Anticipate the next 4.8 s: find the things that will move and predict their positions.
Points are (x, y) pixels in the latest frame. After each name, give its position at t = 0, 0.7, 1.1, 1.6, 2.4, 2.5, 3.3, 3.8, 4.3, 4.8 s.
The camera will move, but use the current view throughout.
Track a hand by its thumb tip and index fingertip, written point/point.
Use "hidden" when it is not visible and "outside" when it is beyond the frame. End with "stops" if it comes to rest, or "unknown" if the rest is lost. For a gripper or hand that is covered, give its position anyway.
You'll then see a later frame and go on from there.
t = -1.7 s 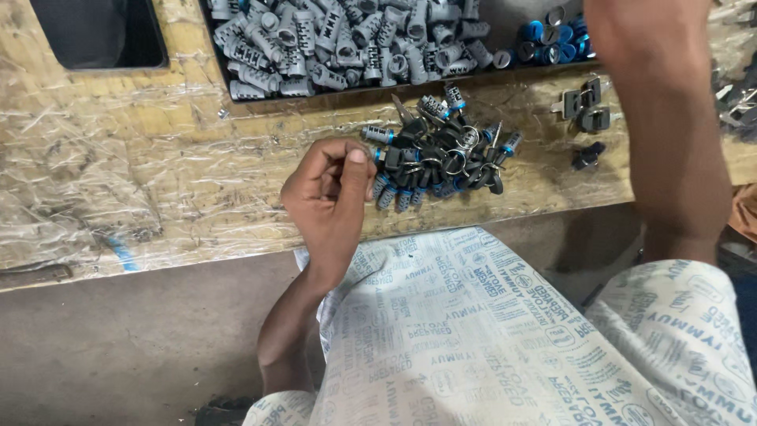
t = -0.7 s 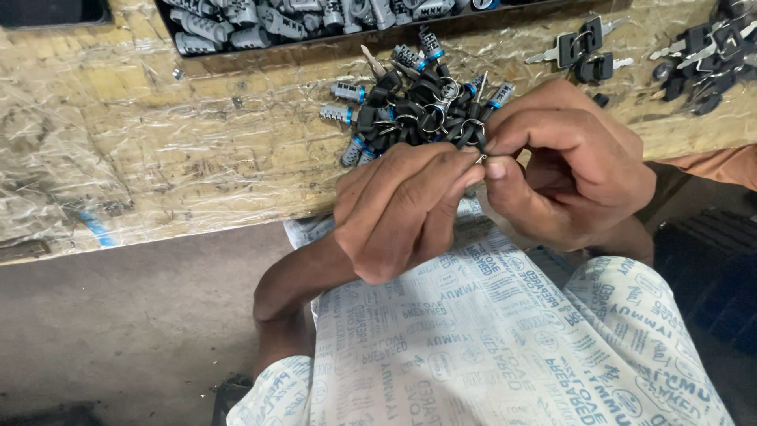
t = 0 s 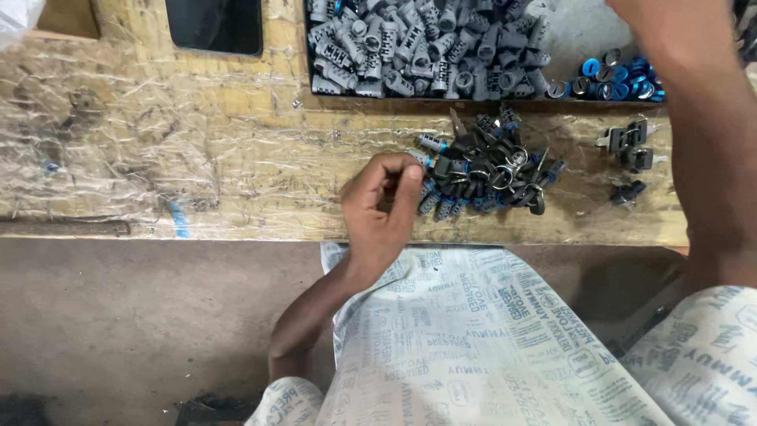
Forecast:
grey lock cylinder: hidden hidden hidden hidden hidden hidden hidden (530, 191) (512, 206) (502, 203)
tiny metal lock shutter with spring: hidden hidden (472, 216) (492, 233) hidden hidden hidden hidden hidden hidden
left hand: (416, 169)/(420, 170) (411, 174)/(419, 180) (461, 209)/(473, 223) (477, 227)/(482, 233) (476, 216)/(480, 209) (469, 214)/(472, 203) (400, 179)/(410, 191) (505, 179)/(509, 194) (496, 190)/(494, 201) (489, 191)/(477, 203)
right hand: (537, 43)/(544, 35) (471, 52)/(484, 51) (483, 216)/(499, 218) (493, 240)/(518, 240) (482, 222)/(493, 210) (477, 218)/(468, 209) (582, 32)/(587, 30) (518, 189)/(536, 160) (541, 196)/(518, 189) (525, 191)/(507, 186)

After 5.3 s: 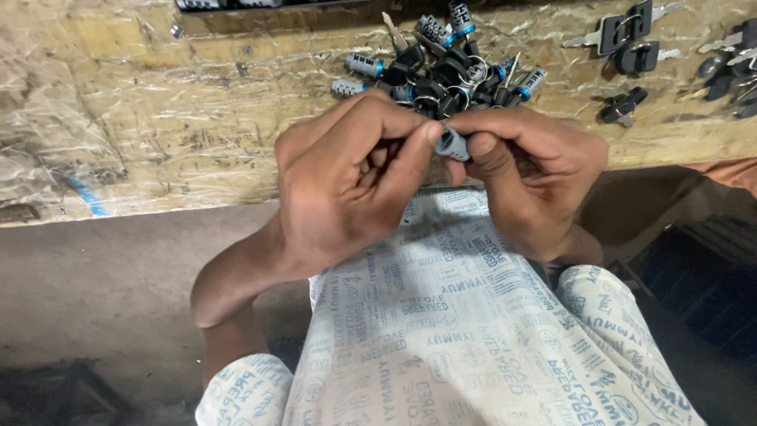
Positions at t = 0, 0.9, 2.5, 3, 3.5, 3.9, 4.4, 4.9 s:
bunch of black keys with lock cylinders: (444, 73) (444, 73) (444, 73) (444, 73) (444, 73) (444, 73) (444, 73) (445, 91)
grey lock cylinder: (452, 144) (448, 155) (321, 119) (389, 156) (417, 218) (423, 221) (330, 133) (391, 119)
blue lock cap: hidden hidden hidden hidden (427, 224) (434, 223) (345, 132) (408, 121)
left hand: (432, 129)/(418, 139) (426, 137)/(415, 149) (317, 115)/(305, 110) (376, 148)/(384, 132) (421, 223)/(413, 195) (435, 228)/(443, 204) (352, 138)/(345, 122) (406, 143)/(401, 106)
right hand: (475, 133)/(454, 128) (469, 146)/(454, 129) (601, 8)/(598, 9) (549, 54)/(542, 52) (424, 247)/(432, 206) (438, 224)/(457, 230) (453, 94)/(470, 76) (480, 104)/(489, 91)

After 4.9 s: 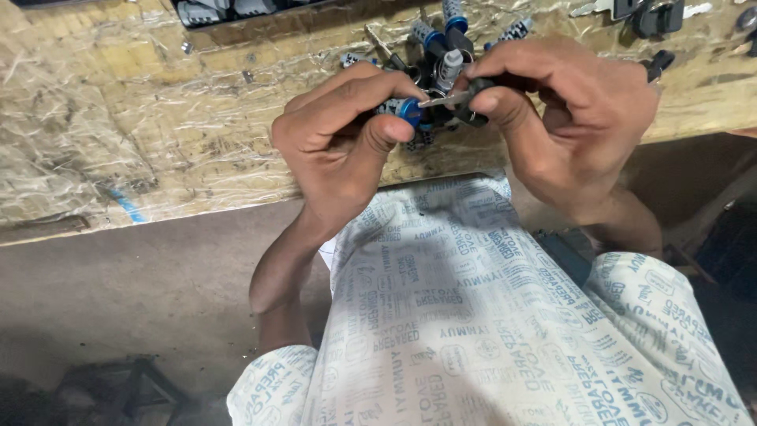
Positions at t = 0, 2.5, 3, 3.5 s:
left hand: (409, 133)/(404, 96) (332, 108)/(343, 98) (346, 91)/(354, 87) (382, 93)/(390, 93)
right hand: (485, 86)/(493, 72) outside unknown

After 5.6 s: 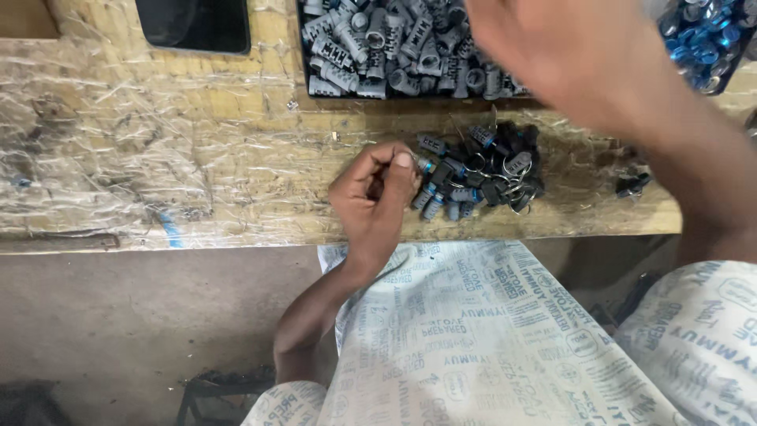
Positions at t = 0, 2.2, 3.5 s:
left hand: (408, 160)/(415, 160) (447, 184)/(461, 192) (504, 231)/(491, 239)

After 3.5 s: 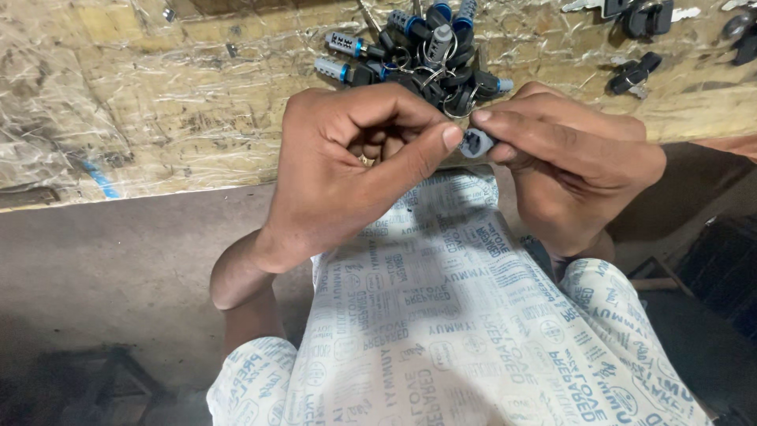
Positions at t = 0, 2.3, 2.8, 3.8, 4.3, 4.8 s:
bunch of black keys with lock cylinders: (423, 65) (423, 65) (423, 65) (423, 65) (458, 93) (445, 74)
grey lock cylinder: (475, 143) (411, 154) (423, 209) (301, 151) (346, 104) (384, 103)
blue lock cap: hidden hidden (432, 210) (304, 147) (356, 103) (396, 103)
left hand: (442, 141)/(433, 156) (409, 153)/(409, 137) (424, 206)/(411, 184) (311, 144)/(318, 123) (365, 112)/(363, 77) (402, 107)/(403, 74)
right hand: (501, 132)/(492, 118) (531, 46)/(532, 31) (437, 226)/(444, 204) (449, 66)/(468, 58) (499, 118)/(517, 104) (472, 88)/(470, 72)

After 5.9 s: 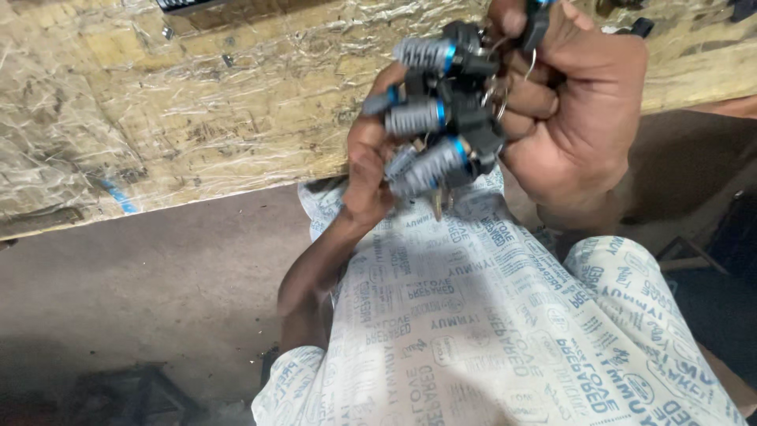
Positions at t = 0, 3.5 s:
bunch of black keys with lock cylinders: (455, 112) (428, 3)
left hand: (346, 143)/(410, 69) (413, 73)/(424, 79)
right hand: (547, 28)/(528, 57) (472, 81)/(468, 89)

